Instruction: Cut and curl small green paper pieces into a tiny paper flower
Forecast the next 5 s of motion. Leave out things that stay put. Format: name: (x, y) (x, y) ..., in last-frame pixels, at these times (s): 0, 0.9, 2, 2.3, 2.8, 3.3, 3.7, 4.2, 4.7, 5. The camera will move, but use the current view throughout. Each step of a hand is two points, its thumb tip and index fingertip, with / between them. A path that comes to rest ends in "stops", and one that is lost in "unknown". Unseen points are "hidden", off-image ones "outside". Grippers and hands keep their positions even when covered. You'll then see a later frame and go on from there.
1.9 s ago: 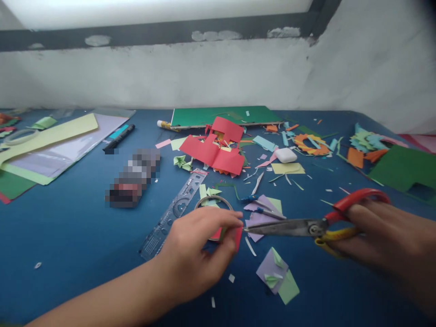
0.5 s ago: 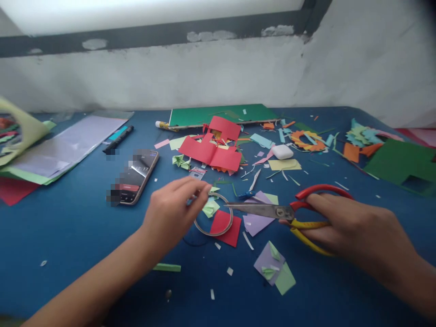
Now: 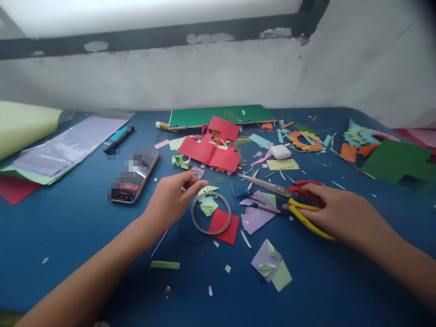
scissors with red and yellow handles: (289, 193) (281, 187) stops
blue and silver drawing compass: (256, 202) (256, 202) (256, 202) (256, 202) (256, 202) (256, 202) (256, 202) (256, 202) (254, 224) (255, 226)
small folded light green paper: (208, 206) (208, 206) (208, 206) (208, 206) (208, 206) (208, 206) (210, 206) (225, 211) (225, 209) (222, 205)
lilac paper scrap with a cutout: (257, 214) (257, 214) (257, 214) (257, 214) (257, 214) (257, 214) (257, 214) (257, 214) (256, 218) (254, 226)
left hand: (204, 182)/(197, 194) (207, 184)/(204, 191) (217, 200)/(226, 199) (228, 215)/(235, 218) (204, 191)/(210, 189) (203, 207)/(215, 209) (203, 205)/(209, 212) (225, 213)/(231, 204) (223, 207)/(226, 199) (220, 199)/(222, 199)
right hand: (289, 205)/(297, 195) (226, 217)/(225, 215) (234, 208)/(231, 205) (236, 221)/(234, 216) (259, 200)/(254, 204) (266, 211)/(254, 217) (270, 211)/(270, 215) (261, 207)/(260, 203) (261, 203)/(246, 202) (249, 201)/(248, 209)

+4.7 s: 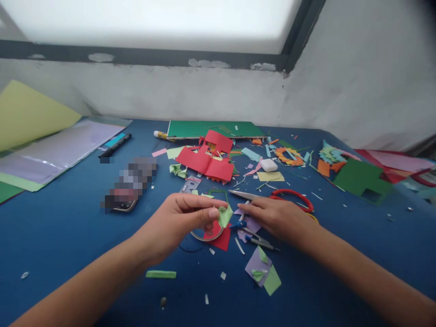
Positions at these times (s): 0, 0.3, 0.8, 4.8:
blue and silver drawing compass: (248, 231) (249, 233) (324, 262) (276, 278)
small folded light green paper: (225, 215) (221, 212) (227, 224) (236, 245)
left hand: (223, 213)/(225, 206) (221, 206)/(222, 206) (229, 214)/(230, 218) (241, 233)/(241, 244)
right hand: (253, 212)/(240, 210) (243, 210)/(242, 217) (301, 242)/(295, 250) (267, 284)/(259, 278)

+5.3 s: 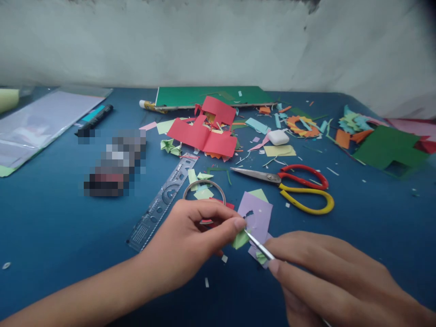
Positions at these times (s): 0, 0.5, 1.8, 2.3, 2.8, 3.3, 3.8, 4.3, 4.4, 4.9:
blue and silver drawing compass: (293, 281) (294, 283) hidden (301, 289) (369, 290) (316, 275) (306, 287) (300, 287) (301, 286) (308, 280)
small folded light green paper: (240, 238) (243, 244) (243, 242) (244, 245) (241, 234) (244, 236) (247, 231) (244, 231) (243, 230) (242, 237)
left hand: (248, 223)/(247, 238) (244, 231)/(247, 242) (239, 227)/(248, 241) (239, 231)/(248, 245) (235, 221)/(246, 232) (237, 227)/(247, 230) (237, 228)/(247, 231) (233, 226)/(241, 230) (232, 224)/(239, 230) (232, 231)/(241, 239)

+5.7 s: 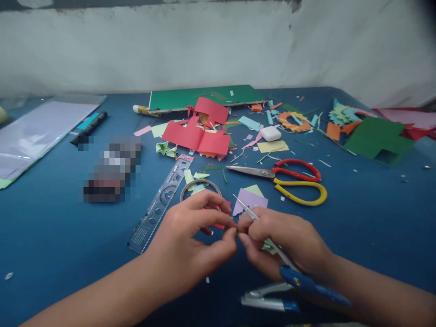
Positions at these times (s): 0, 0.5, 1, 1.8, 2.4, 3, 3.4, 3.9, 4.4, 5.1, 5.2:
blue and silver drawing compass: (286, 275) (294, 269) (285, 265) (283, 266) (288, 248) (291, 244) (291, 247) (290, 247) (291, 252) (292, 249) (293, 247)
small folded light green paper: (237, 231) (238, 231) (236, 229) (238, 229) (237, 214) (239, 222) (239, 226) stops
left hand: (229, 228)/(241, 234) (228, 228)/(239, 238) (229, 222)/(240, 230) (229, 222)/(239, 227) (230, 218)/(243, 220) (232, 223)/(244, 230) (230, 223)/(241, 233) (229, 223)/(240, 233) (230, 225)/(241, 235) (229, 221)/(240, 233) (227, 223)/(236, 232)
right hand: (246, 239)/(257, 254) (248, 233)/(256, 240) (244, 228)/(265, 242) (245, 229)/(266, 244) (241, 225)/(267, 226) (243, 221)/(270, 226) (241, 222)/(269, 227) (242, 223)/(272, 227) (243, 227)/(274, 234) (242, 224)/(273, 229) (243, 224)/(276, 228)

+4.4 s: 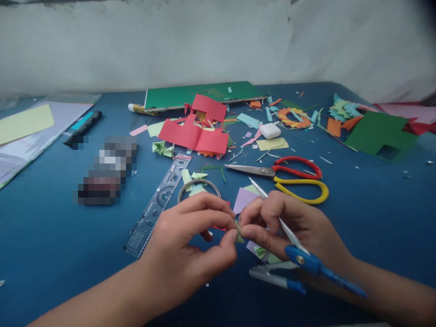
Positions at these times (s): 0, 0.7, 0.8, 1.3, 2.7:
blue and silver drawing compass: (294, 257) (294, 254) (296, 252) (301, 239) (302, 246)
small folded light green paper: (239, 233) (237, 231) (238, 230) (253, 241) (245, 232)
left hand: (229, 228)/(240, 239) (228, 224)/(239, 237) (226, 226)/(235, 236) (218, 206)/(228, 208) (240, 236)/(242, 232)
right hand: (242, 230)/(276, 236) (241, 227)/(274, 231) (242, 226)/(277, 231) (254, 232)/(272, 218) (248, 230)/(280, 224)

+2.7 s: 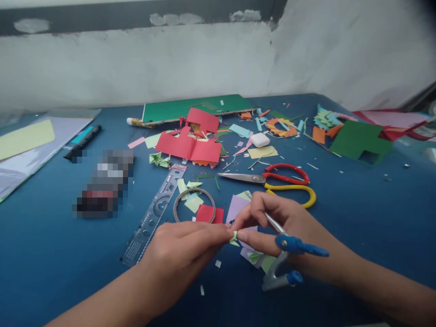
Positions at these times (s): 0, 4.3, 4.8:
blue and silver drawing compass: (285, 249) (267, 204) (267, 207)
small folded light green paper: (234, 238) (236, 192) (234, 198)
right hand: (238, 236)/(266, 229) (240, 195)/(259, 189) (236, 197)/(257, 194)

